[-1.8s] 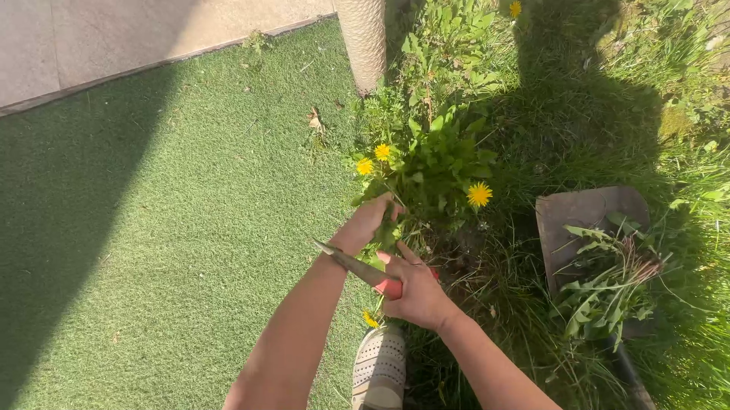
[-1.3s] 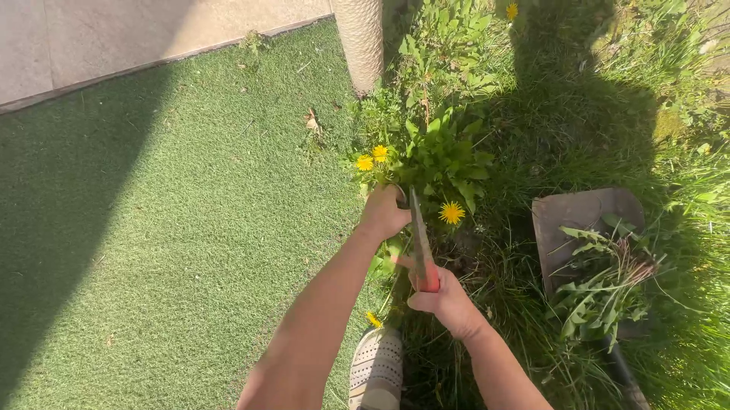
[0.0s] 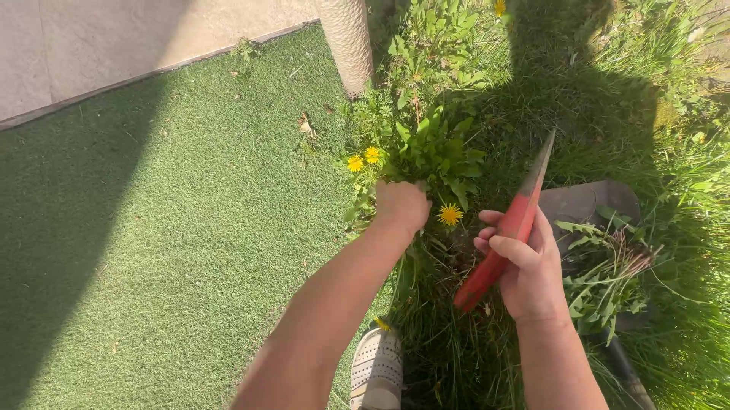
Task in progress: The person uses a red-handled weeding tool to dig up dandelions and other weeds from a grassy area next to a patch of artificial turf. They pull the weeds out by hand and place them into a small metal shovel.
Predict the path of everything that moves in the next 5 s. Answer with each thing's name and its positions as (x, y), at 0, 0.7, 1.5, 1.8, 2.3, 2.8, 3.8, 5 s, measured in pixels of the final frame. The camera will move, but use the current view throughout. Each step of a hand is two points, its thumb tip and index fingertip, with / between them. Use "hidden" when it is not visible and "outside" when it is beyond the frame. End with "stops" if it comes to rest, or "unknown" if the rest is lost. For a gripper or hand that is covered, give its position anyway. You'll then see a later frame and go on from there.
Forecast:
red-handled weeding knife: (513, 223) (516, 227) (514, 211) (488, 239) (467, 289) (452, 279) (434, 280) (433, 277)
dandelion plant with yellow flowers: (376, 214) (366, 224) (378, 225) (365, 219) (355, 213) (359, 218) (359, 216) (357, 224)
left hand: (423, 202)/(414, 205) (414, 213)/(414, 203) (422, 238)/(424, 214) (400, 236)/(391, 202) (388, 229)/(391, 212) (392, 232)/(395, 208) (390, 225)/(399, 209) (389, 219)/(384, 225)
right hand: (491, 240)/(512, 198) (493, 246)/(515, 204) (498, 242)/(496, 198) (481, 282)/(472, 246) (458, 318)/(455, 267) (451, 305)/(456, 261) (428, 304)/(440, 266) (423, 280)/(437, 277)

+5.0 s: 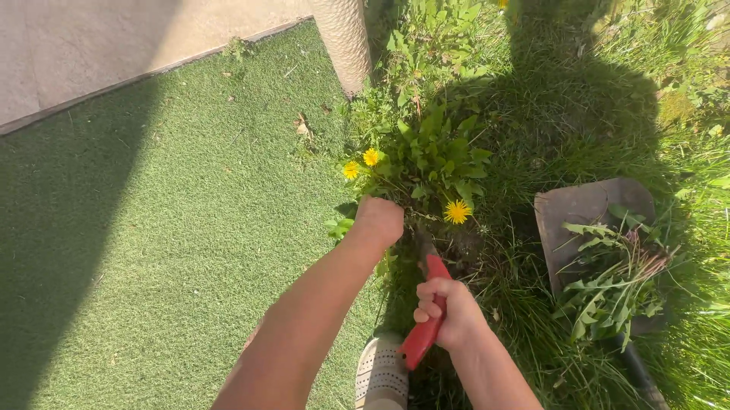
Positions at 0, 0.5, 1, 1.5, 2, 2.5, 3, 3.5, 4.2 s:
red-handled weeding knife: (435, 279) (464, 279) (462, 282) (455, 284) (464, 287) (462, 286) (446, 293) (432, 287) (417, 284)
left hand: (388, 217)/(384, 223) (388, 219)/(387, 217) (392, 210)/(404, 196) (399, 218)/(401, 212) (390, 227)/(401, 228) (407, 225)/(371, 199) (374, 223)/(380, 222) (379, 230)/(383, 226) (387, 223)/(386, 213)
right hand: (424, 282)/(439, 279) (446, 294)/(452, 257) (454, 309)/(454, 260) (449, 310)/(451, 263) (457, 310)/(458, 264) (453, 311)/(453, 262) (443, 318)/(441, 268) (441, 309)/(431, 269) (403, 308)/(417, 267)

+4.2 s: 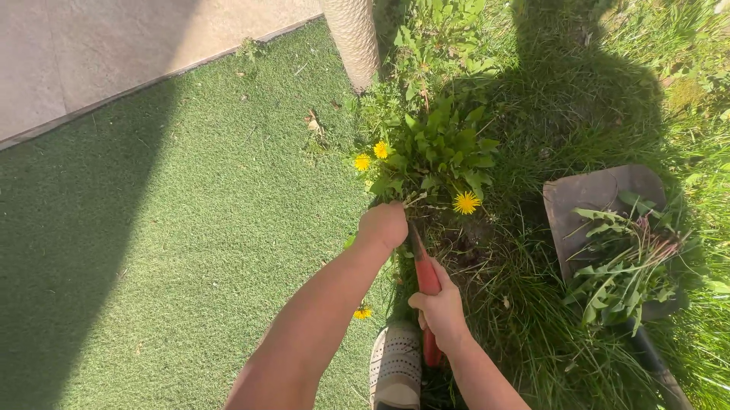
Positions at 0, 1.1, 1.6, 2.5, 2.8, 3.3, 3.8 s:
red-handled weeding knife: (428, 280) (448, 250) (437, 298) (415, 280) (410, 258) (432, 239) (417, 272)
dandelion plant with yellow flowers: (371, 233) (378, 245) (377, 236) (375, 238) (381, 239) (386, 239) (376, 240)
left hand: (397, 221)/(396, 212) (394, 229)/(391, 222) (379, 215)/(385, 224) (390, 228)/(395, 221) (392, 222)/(389, 217) (390, 216)/(389, 215) (383, 260)/(377, 252)
right hand: (415, 304)/(427, 264) (433, 268)/(433, 235) (445, 329)/(439, 267) (421, 305)/(421, 250) (416, 285)/(417, 238) (442, 262)/(425, 223) (422, 297)/(423, 247)

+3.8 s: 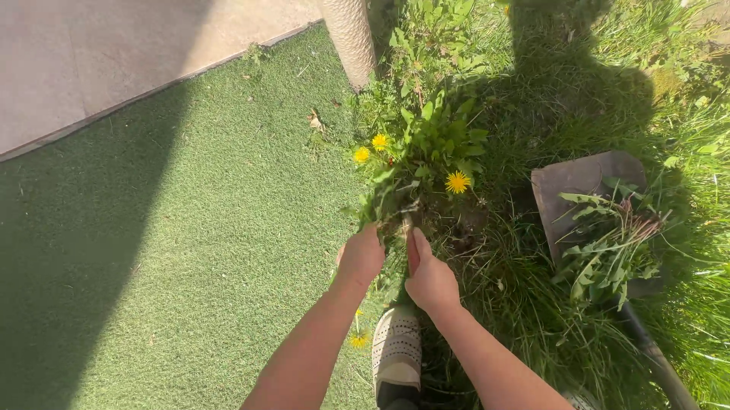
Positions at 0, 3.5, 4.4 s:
red-handled weeding knife: (413, 257) (621, 260) (525, 260)
dandelion plant with yellow flowers: (374, 230) (551, 130) (551, 130)
left hand: (380, 247)/(375, 241) (382, 178)/(359, 154) (407, 184)/(392, 149)
right hand: (418, 281)/(419, 234) (618, 324)/(596, 239) (527, 319)/(505, 233)

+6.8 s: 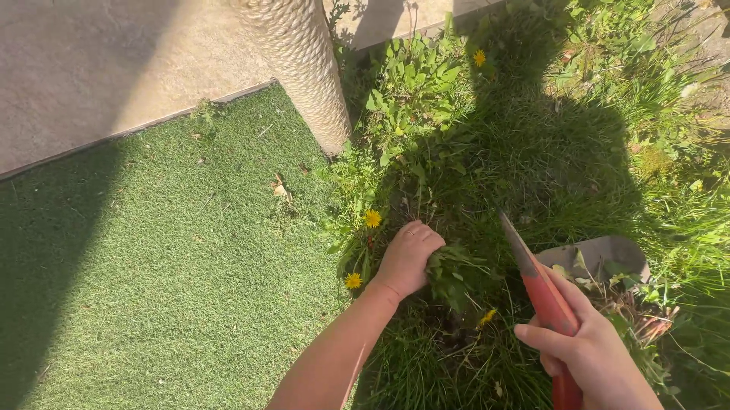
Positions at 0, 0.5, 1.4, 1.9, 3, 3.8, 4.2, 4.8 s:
red-handled weeding knife: (547, 303) (498, 294) (489, 280) (477, 266) (450, 308) (426, 309) (423, 312) (425, 290)
leafy dandelion plant with one flower: (454, 271) (413, 205) (418, 199) (409, 190) (406, 198) (405, 196) (398, 194) (389, 203)
left hand: (446, 260)/(444, 252) (433, 210)/(423, 209) (436, 200)/(438, 198) (429, 189)/(418, 206) (425, 196)/(424, 203) (424, 194)/(409, 216) (419, 194)/(411, 210) (404, 196)/(396, 200)
right hand: (515, 330)/(532, 265) (472, 312)/(483, 257) (505, 308)/(470, 257) (502, 285)/(462, 246) (454, 335)/(446, 280) (422, 338)/(435, 278) (423, 343)/(429, 285) (439, 325)/(434, 264)

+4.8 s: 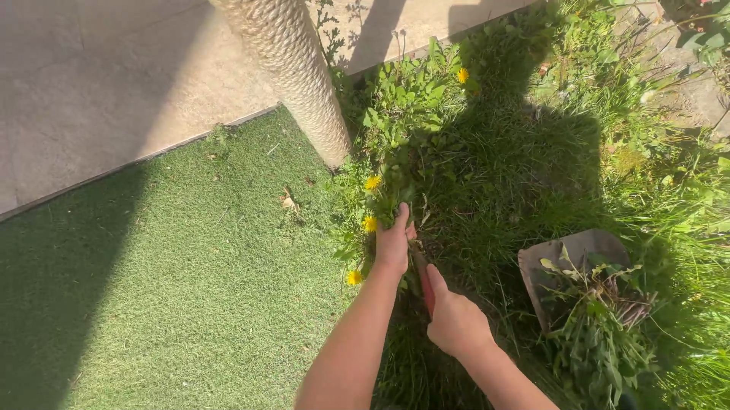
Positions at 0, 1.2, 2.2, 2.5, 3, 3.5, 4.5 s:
red-handled weeding knife: (428, 289) (437, 299) (476, 264) (462, 235) (445, 284) (430, 250) (499, 278)
leafy dandelion plant with one flower: (391, 211) (437, 232) (390, 226) (386, 217) (385, 212) (386, 205) (355, 252)
left hand: (405, 204)/(398, 207) (437, 239)/(434, 226) (408, 216)/(419, 232) (412, 210)/(398, 226) (407, 207)/(401, 242) (406, 202)/(397, 234) (370, 256)/(381, 275)
right hand: (442, 322)/(435, 265) (443, 330)/(439, 270) (491, 290)/(462, 251) (476, 258)/(448, 229) (442, 309)/(444, 268) (437, 280)/(430, 256) (504, 318)/(481, 254)

